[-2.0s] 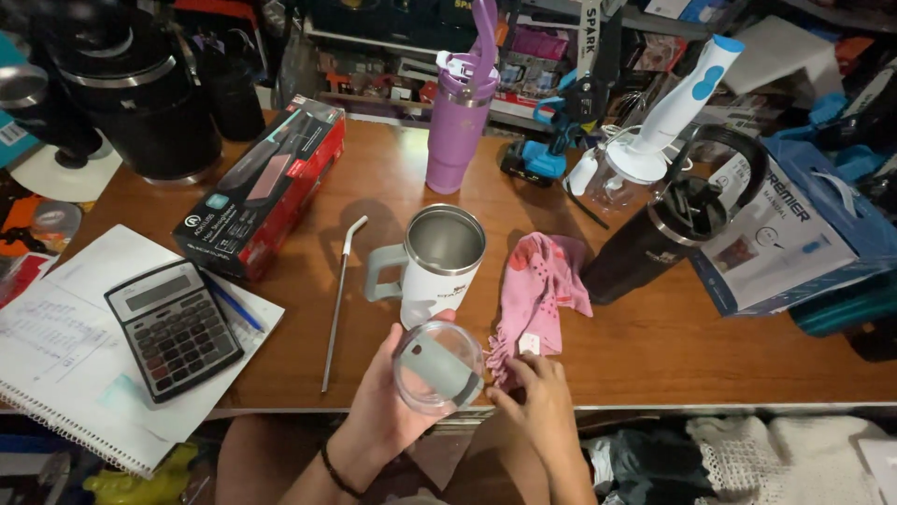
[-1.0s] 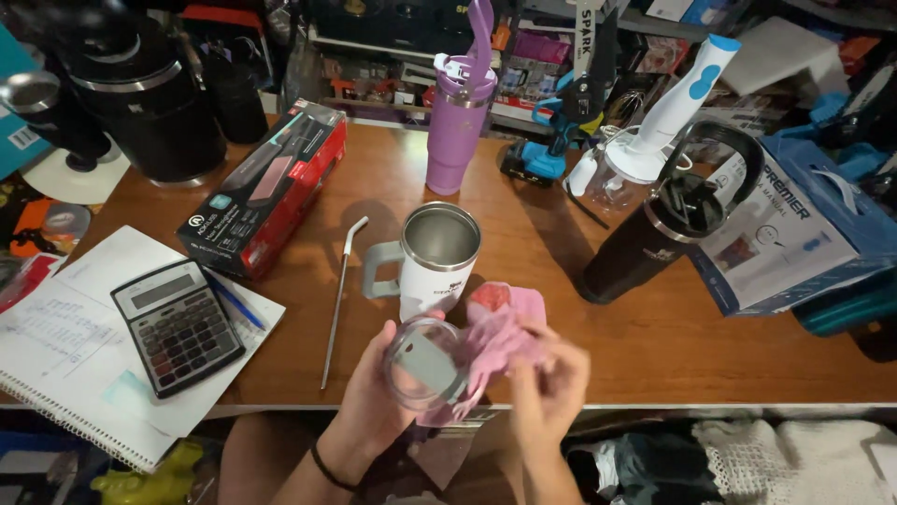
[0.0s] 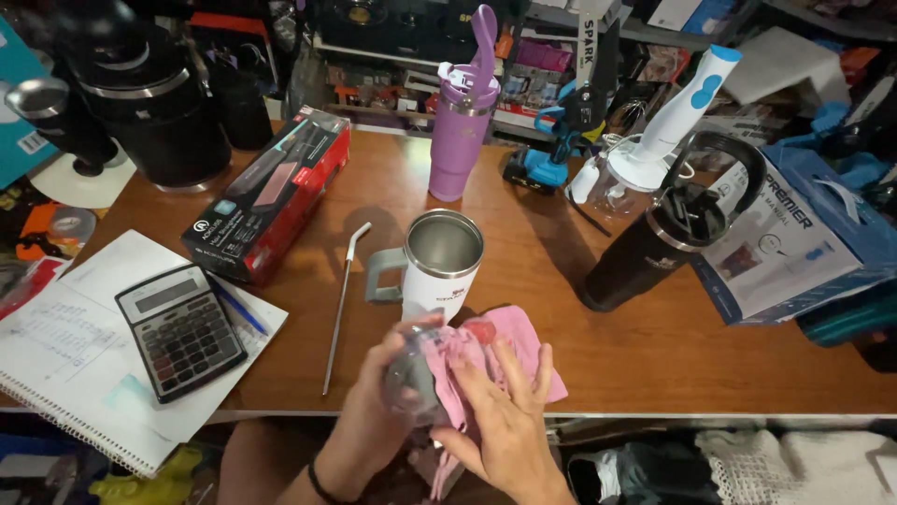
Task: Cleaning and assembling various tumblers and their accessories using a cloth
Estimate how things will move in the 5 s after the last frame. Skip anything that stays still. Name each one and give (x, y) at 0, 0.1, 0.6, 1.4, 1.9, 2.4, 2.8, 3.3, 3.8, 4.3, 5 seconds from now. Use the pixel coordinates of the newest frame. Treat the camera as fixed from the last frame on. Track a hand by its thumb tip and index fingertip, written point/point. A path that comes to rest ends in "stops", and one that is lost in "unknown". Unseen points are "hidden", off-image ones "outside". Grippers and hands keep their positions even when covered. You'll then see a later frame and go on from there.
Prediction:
clear tumbler lid with grey flap: (415, 376) (414, 373) (421, 372) (435, 362) (443, 363) (430, 351) (431, 362) (441, 372) (414, 348) (438, 371) (416, 367)
pink cloth: (493, 356) (493, 356) (499, 357) (504, 369) (504, 365) (504, 364) (505, 365) (511, 371) (482, 384) (507, 369) (483, 386)
left hand: (400, 340)/(443, 322) (404, 371)/(421, 331) (401, 340)/(443, 323) (411, 322)/(450, 314) (409, 338)/(443, 319) (398, 339)/(427, 308) (404, 348)/(435, 318) (409, 373)/(448, 333) (373, 324)/(412, 294) (420, 351)/(447, 322) (438, 376)/(423, 320)
right hand: (431, 438)/(459, 362) (431, 429)/(461, 361) (441, 408)/(467, 367) (485, 417)/(490, 414) (441, 424)/(449, 406) (427, 442)/(434, 393) (458, 411)/(465, 384) (444, 430)/(455, 407) (524, 381)/(533, 374) (451, 412)/(446, 410) (527, 370)/(531, 369)

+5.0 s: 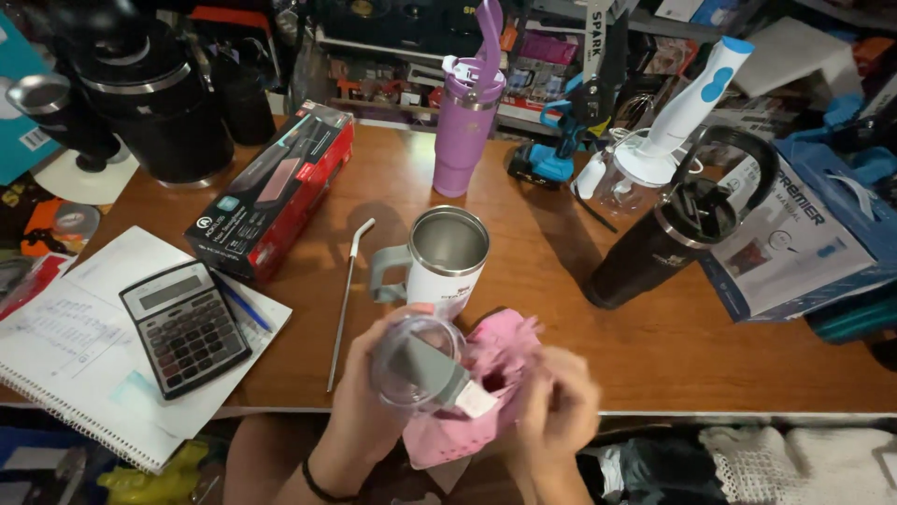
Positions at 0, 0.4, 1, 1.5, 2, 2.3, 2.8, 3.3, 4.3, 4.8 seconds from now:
clear tumbler lid with grey flap: (419, 363) (430, 367) (444, 371) (435, 338) (433, 364) (437, 366) (435, 368) (441, 360) (361, 328) (441, 377)
pink cloth: (486, 382) (491, 380) (498, 378) (484, 368) (480, 390) (500, 365) (497, 367) (502, 373) (549, 296) (560, 320)
left hand: (442, 372)/(427, 316) (394, 327)/(444, 318) (403, 335)/(451, 323) (418, 365)/(431, 311) (385, 328)/(438, 315) (396, 344)/(447, 320) (401, 341)/(443, 320) (400, 346)/(440, 316) (305, 312)/(353, 274) (411, 394)/(425, 319)
right hand: (532, 366)/(536, 365) (528, 373)/(532, 374) (551, 342)/(569, 335) (447, 428)/(441, 401) (519, 353)/(524, 341) (464, 393)/(459, 385) (479, 377)/(481, 362) (445, 424)/(451, 418) (546, 281)/(544, 250) (432, 433)/(455, 329)

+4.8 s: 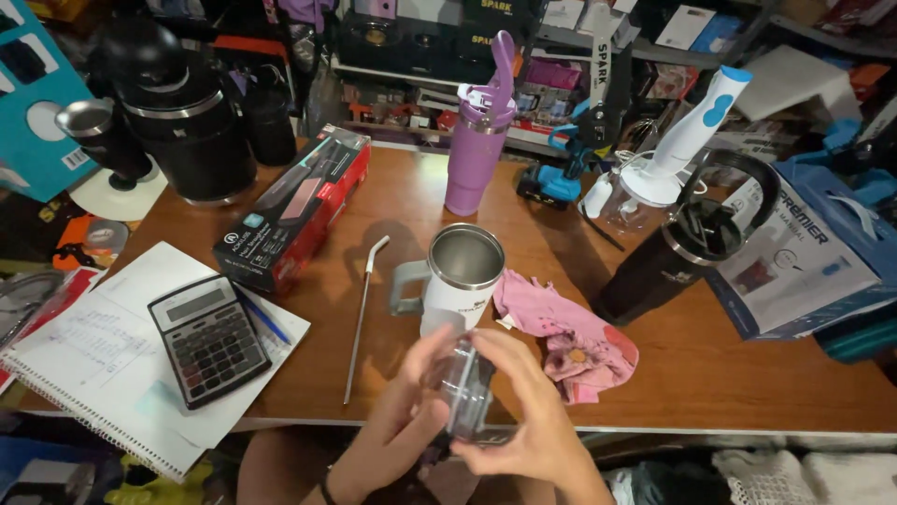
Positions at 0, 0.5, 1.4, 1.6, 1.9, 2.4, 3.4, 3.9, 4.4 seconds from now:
clear tumbler lid with grey flap: (464, 387) (501, 374) (497, 363) stops
pink cloth: (572, 337) (572, 337) (572, 337) (572, 337) (572, 337) (574, 337) (633, 362) (553, 381) (560, 376)
metal straw with white tip: (360, 314) (365, 303) (375, 279) (434, 287) (480, 312) (509, 325) (519, 344) (556, 345) (513, 413)
left hand: (437, 403)/(447, 332) (376, 317)/(362, 318) (386, 331)/(384, 319) (442, 347)/(447, 335) (460, 320)/(469, 298) (493, 343)/(512, 337) (504, 362)/(517, 345) (544, 413)/(543, 397) (535, 430)/(539, 404)
right hand: (453, 444)/(476, 342) (488, 406)/(510, 325) (471, 384)/(473, 351) (446, 403)/(434, 396) (479, 406)/(466, 398) (592, 350)/(631, 340) (691, 378)/(680, 365) (549, 402)/(559, 367) (590, 395)/(589, 371)

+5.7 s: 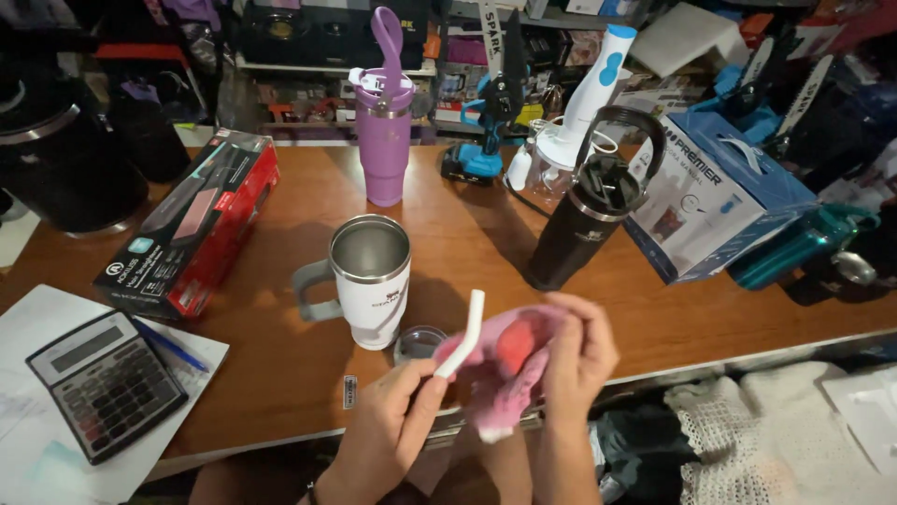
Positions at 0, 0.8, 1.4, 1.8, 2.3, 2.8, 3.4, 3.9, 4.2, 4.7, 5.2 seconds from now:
clear tumbler lid with grey flap: (419, 345) (419, 345) (419, 345) (419, 345) (419, 345) (419, 345) (417, 356) (395, 376) (393, 381) (377, 353) (333, 255)
pink cloth: (507, 362) (460, 367) (435, 420) (384, 438) (401, 459) (507, 299) (462, 315) stops
metal straw with white tip: (446, 368) (483, 361) (415, 317) (410, 323) (294, 289) (135, 305) (265, 313) (313, 296) (341, 295) (350, 245) (335, 127)
left hand: (439, 384)/(449, 380) (459, 400)/(459, 401) (411, 331)/(428, 323) (410, 336)/(432, 339) (275, 292)/(286, 239) (125, 301)/(144, 298) (270, 314)/(291, 309) (312, 309)/(353, 288) (340, 307)/(378, 286) (362, 266)/(381, 244) (331, 76)/(363, 75)
right hand: (566, 316)/(550, 304) (510, 353)/(518, 332) (498, 353)/(482, 329) (419, 379)/(426, 341) (430, 421)/(430, 391) (518, 292)/(522, 260) (410, 390)/(445, 311) (397, 423)/(426, 327) (397, 425)/(426, 328) (396, 396)/(432, 279) (372, 275)/(390, 171)

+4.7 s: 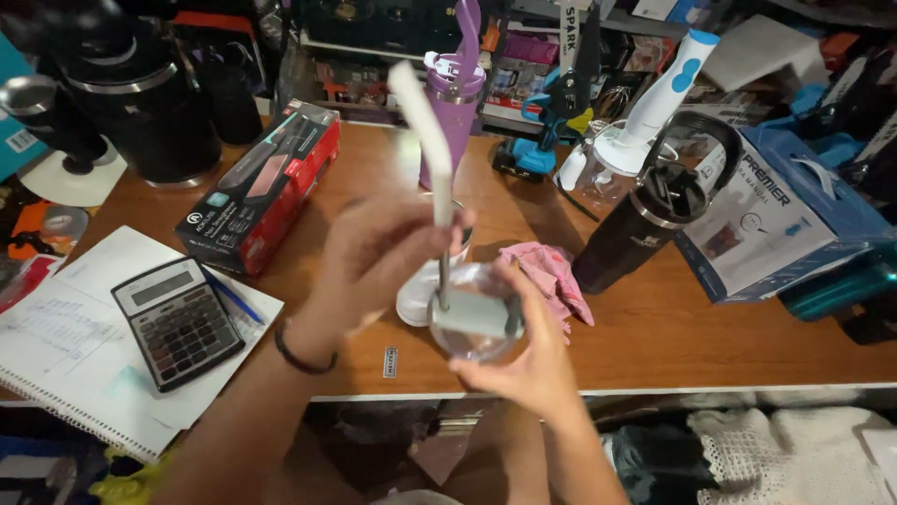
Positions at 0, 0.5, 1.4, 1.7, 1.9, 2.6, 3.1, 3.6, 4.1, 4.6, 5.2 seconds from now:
clear tumbler lid with grey flap: (475, 314) (460, 214) (438, 210) (441, 216) (439, 218) (423, 217) (422, 218) (425, 225) (426, 213) (436, 212) (438, 217)
metal straw with white tip: (443, 217) (438, 107) (427, 133) (425, 149) (420, 162) (405, 182) (415, 184) (439, 203) (413, 157) (437, 149) (438, 148)
left hand: (452, 239)/(470, 220) (447, 59)/(470, 61) (425, 146)/(434, 148) (427, 163)/(436, 168) (429, 181)/(434, 184) (388, 233)/(388, 193) (431, 296)/(391, 258) (440, 289)/(406, 240) stops
right hand: (451, 369)/(496, 264) (447, 251)/(471, 156) (423, 261)/(448, 165) (433, 268)/(446, 174) (436, 271)/(439, 168) (431, 271)/(412, 178) (420, 273)/(425, 201) (449, 269)/(407, 205) (406, 262)/(439, 195) (407, 225)/(481, 217) (462, 267)/(408, 177)

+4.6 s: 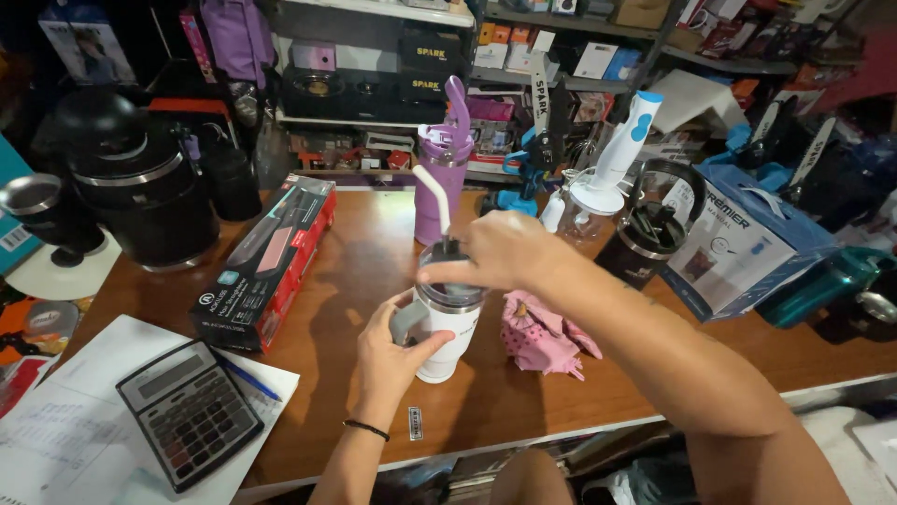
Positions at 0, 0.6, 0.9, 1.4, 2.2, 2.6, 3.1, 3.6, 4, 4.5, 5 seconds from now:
metal straw with white tip: (443, 213) (447, 213) (486, 209) (476, 221) (498, 249) (483, 252) (481, 259) (471, 256) (474, 260) (478, 259) (473, 265)
left hand: (455, 335)/(416, 296) (456, 338)/(419, 298) (457, 333)/(418, 305) (446, 340)/(411, 304) (449, 343)/(414, 314) (449, 338)/(414, 325) (454, 343)/(418, 307) stops
right hand: (425, 284)/(486, 270) (480, 318)/(422, 241) (435, 312)/(452, 250) (490, 305)/(493, 235) (430, 328)/(486, 229) (415, 312)/(488, 243) (433, 315)/(478, 225) (431, 331)/(473, 241) (428, 324)/(482, 230) (468, 307)/(485, 230) (459, 287)/(464, 267)

